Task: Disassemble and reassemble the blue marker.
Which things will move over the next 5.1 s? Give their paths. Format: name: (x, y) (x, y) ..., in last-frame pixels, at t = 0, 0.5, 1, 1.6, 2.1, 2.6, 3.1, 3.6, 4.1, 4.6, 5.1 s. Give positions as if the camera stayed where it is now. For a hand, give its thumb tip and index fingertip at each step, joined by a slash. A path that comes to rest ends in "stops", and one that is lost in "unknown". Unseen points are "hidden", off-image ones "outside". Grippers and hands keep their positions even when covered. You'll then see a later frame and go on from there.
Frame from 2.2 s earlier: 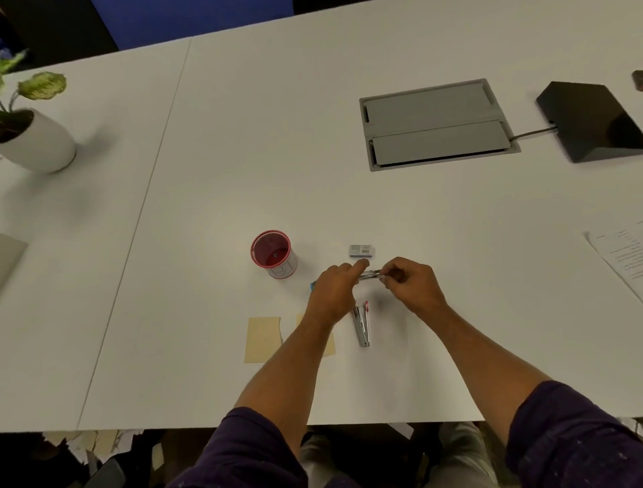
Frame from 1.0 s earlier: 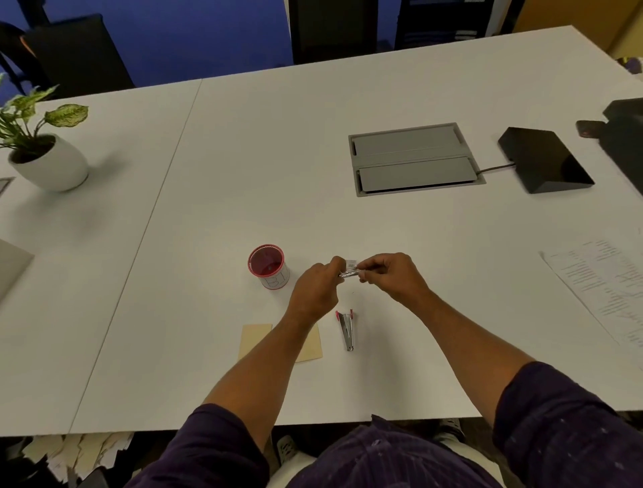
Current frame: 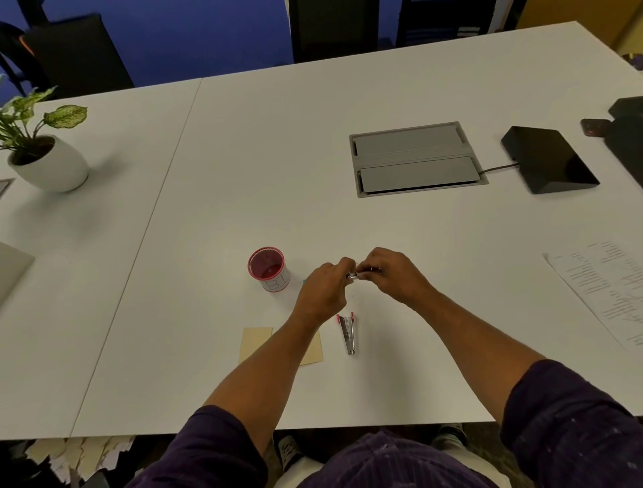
blue and silver stapler: (352, 276) (353, 270) (353, 268) (361, 269) (363, 270) (361, 271) (359, 276) (359, 278) (363, 274) (353, 277) (366, 278)
left hand: (348, 283)/(348, 271) (349, 278)/(349, 267) (346, 275)/(344, 263) (345, 278)/(352, 266) (347, 283)/(358, 261) (345, 285)/(354, 267) (350, 285)/(345, 277) (353, 285)/(350, 271) (349, 282)/(354, 273) (357, 283)/(349, 268) (355, 283)/(366, 264)
right hand: (361, 276)/(358, 272) (359, 273)/(360, 268) (355, 274)/(353, 262) (363, 270)/(365, 263) (363, 272)/(364, 263) (360, 272)/(360, 264) (365, 273)/(366, 272) (364, 276)/(365, 275) (366, 259)/(364, 271) (364, 271)/(364, 271) (378, 272)/(367, 267)

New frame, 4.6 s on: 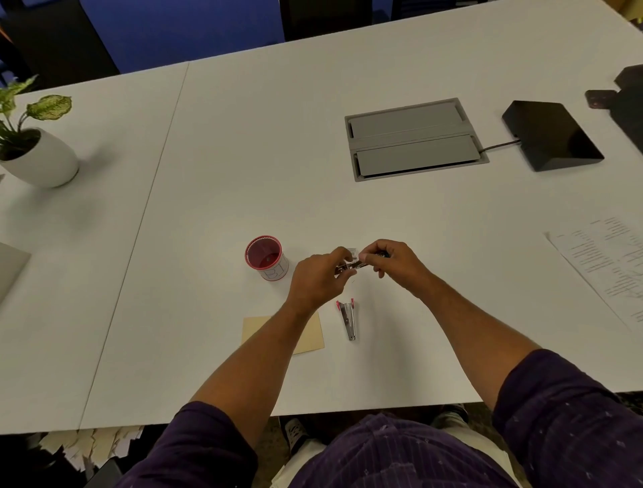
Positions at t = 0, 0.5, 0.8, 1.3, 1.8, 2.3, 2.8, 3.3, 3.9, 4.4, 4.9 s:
blue and silver stapler: (352, 264) (364, 264) (362, 266) (365, 274) (356, 265) (364, 264) (364, 267) (359, 258) (365, 263) stops
left hand: (356, 270)/(347, 254) (354, 270)/(364, 250) (355, 271)/(354, 260) (349, 282)/(357, 267) (353, 273)/(347, 255) (356, 272)/(355, 259) (359, 276)/(356, 265) (340, 263)/(338, 258) (359, 277)/(364, 256) stops
right hand: (362, 257)/(362, 257) (377, 257)/(365, 253) (375, 262)/(365, 257) (377, 272)/(363, 274) (369, 254)/(366, 256) (375, 244)/(370, 253) (370, 263)/(371, 249) (390, 253)/(383, 247) (393, 245)/(380, 247) (381, 255)/(370, 257) (382, 251)/(375, 253)

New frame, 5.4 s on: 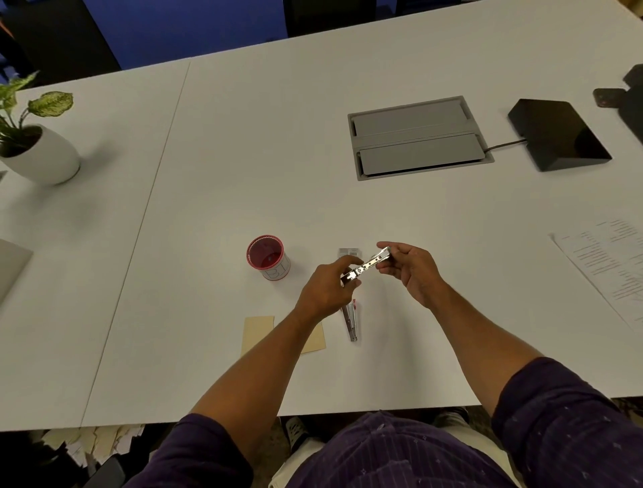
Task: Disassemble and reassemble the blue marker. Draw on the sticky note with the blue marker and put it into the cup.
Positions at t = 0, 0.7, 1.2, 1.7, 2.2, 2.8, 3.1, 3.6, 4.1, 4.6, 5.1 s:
blue and silver stapler: (365, 267) (368, 267) (354, 275) (353, 270) (361, 271) (364, 272) (366, 278) (364, 278) (364, 289) (349, 286) (322, 300)
left hand: (360, 281)/(363, 262) (355, 271)/(353, 267) (354, 267)/(338, 246) (369, 270)/(358, 266) (371, 283)/(368, 273) (369, 278)/(367, 272) (363, 275)/(362, 268) (358, 274)/(364, 272) (356, 290)/(363, 289) (343, 290)/(348, 290) (315, 313)/(310, 305)
right hand: (391, 251)/(378, 247) (389, 253)/(388, 249) (373, 268)/(375, 272) (359, 253)/(363, 260) (361, 260)/(357, 255) (363, 257)/(363, 260) (368, 259)/(363, 266) (367, 261)/(361, 268) (355, 277)/(358, 280) (334, 281)/(345, 273) (320, 309)/(322, 293)

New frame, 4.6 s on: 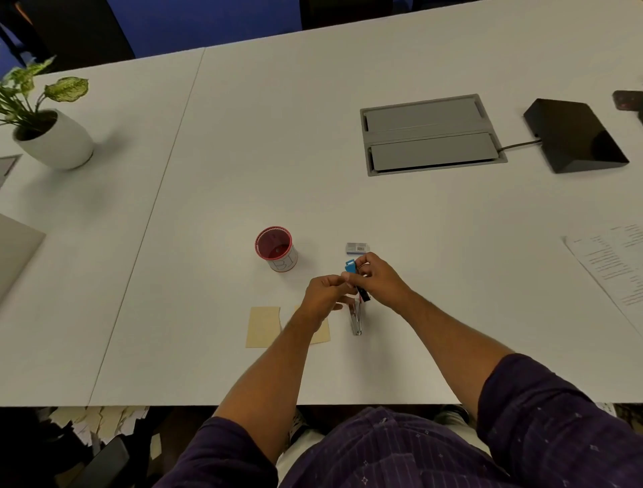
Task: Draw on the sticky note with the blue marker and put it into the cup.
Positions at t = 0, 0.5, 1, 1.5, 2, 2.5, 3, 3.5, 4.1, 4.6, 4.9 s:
blue and silver stapler: (357, 280) (329, 292) (323, 306) (321, 315) (325, 315) (345, 272) (362, 254) (371, 270) (386, 261) (385, 245) (394, 240)
yellow sticky note: (320, 332) (320, 332) (320, 332) (320, 332) (317, 330) (319, 290) (336, 272) (342, 268) (352, 258) (352, 252) (359, 250)
left hand: (351, 283)/(355, 284) (321, 305)/(316, 297) (304, 338)/(303, 313) (298, 338)/(304, 314) (304, 335)/(304, 318) (319, 293)/(301, 272) (332, 279)/(333, 273) (327, 245)/(345, 260) (348, 257)/(348, 245) (344, 247)/(348, 243) (340, 240)/(345, 242)
right hand: (342, 274)/(353, 267) (326, 302)/(329, 286) (322, 318)/(322, 301) (321, 322)/(322, 304) (323, 325)/(326, 311) (325, 281)/(334, 281) (343, 262)/(351, 263) (364, 272)/(361, 267) (375, 261)/(371, 244) (364, 245)/(375, 245) (373, 243)/(382, 249)

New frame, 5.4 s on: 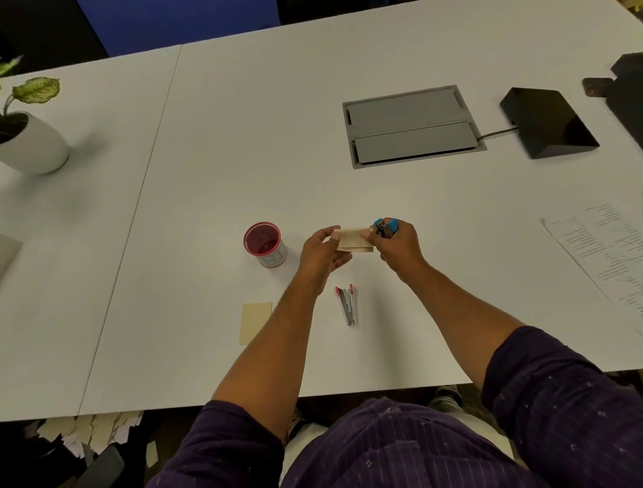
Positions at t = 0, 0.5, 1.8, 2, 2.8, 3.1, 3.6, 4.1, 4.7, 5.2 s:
blue and silver stapler: (386, 228) (385, 227) (383, 242) (384, 245) (362, 250) (372, 239) (383, 228) (369, 234) (358, 247) (352, 242)
yellow sticky note: (354, 239) (348, 236) (343, 240) (338, 236) (331, 229) (329, 227) (342, 231) (336, 226) (330, 226) (337, 227)
left hand: (336, 235)/(339, 231) (336, 239)/(335, 227) (337, 245)/(333, 246) (333, 243)/(328, 243) (326, 236)/(325, 237) (326, 234)/(325, 235) (334, 237)/(334, 238) (332, 235)/(330, 234) (326, 234)/(326, 234) (335, 233)/(333, 234)
right hand: (366, 233)/(372, 230) (361, 232)/(370, 233) (370, 217)/(369, 242) (367, 220)/(368, 239) (361, 233)/(357, 241) (357, 239)/(356, 235) (361, 225)/(369, 233) (372, 214)/(358, 232) (361, 232)/(349, 235) (346, 238)/(343, 238)

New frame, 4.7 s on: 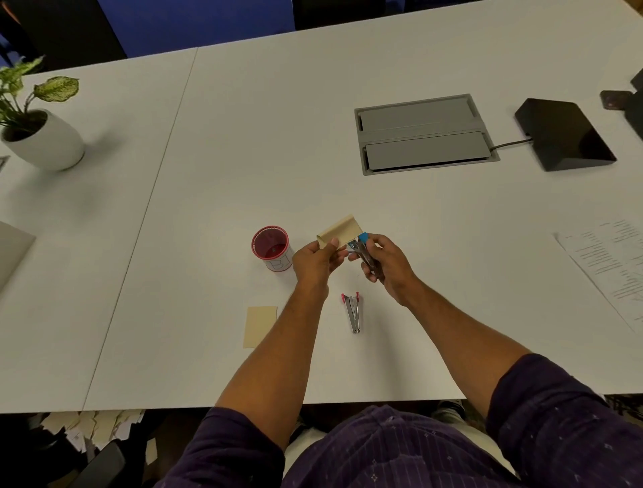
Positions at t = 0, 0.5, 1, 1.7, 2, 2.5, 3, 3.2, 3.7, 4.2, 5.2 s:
blue and silver stapler: (367, 256) (361, 250) (361, 250) (360, 251) (359, 253) (356, 250) (382, 244) (385, 242) (376, 244) (386, 239) (388, 247)
yellow sticky note: (340, 233) (346, 234) (350, 235) (348, 236) (348, 236) (346, 232) (344, 235) (345, 236) (358, 240) (353, 235) (353, 248)
left hand: (335, 241)/(335, 241) (343, 240)/(342, 241) (347, 241)/(344, 243) (351, 239)/(349, 245) (355, 240)/(353, 245) (339, 230)/(348, 240) (345, 241)/(340, 236) (348, 243)/(344, 235) (357, 248)/(365, 243) (355, 249)/(357, 240) (349, 250)/(348, 249)
right hand: (370, 240)/(358, 243) (355, 246)/(352, 246) (356, 244)/(353, 250) (354, 245)/(350, 254) (353, 247)/(349, 257) (350, 243)/(346, 250) (366, 241)/(371, 251) (372, 232)/(363, 244) (355, 242)/(349, 242) (359, 241)/(360, 246) (360, 249)/(365, 254)

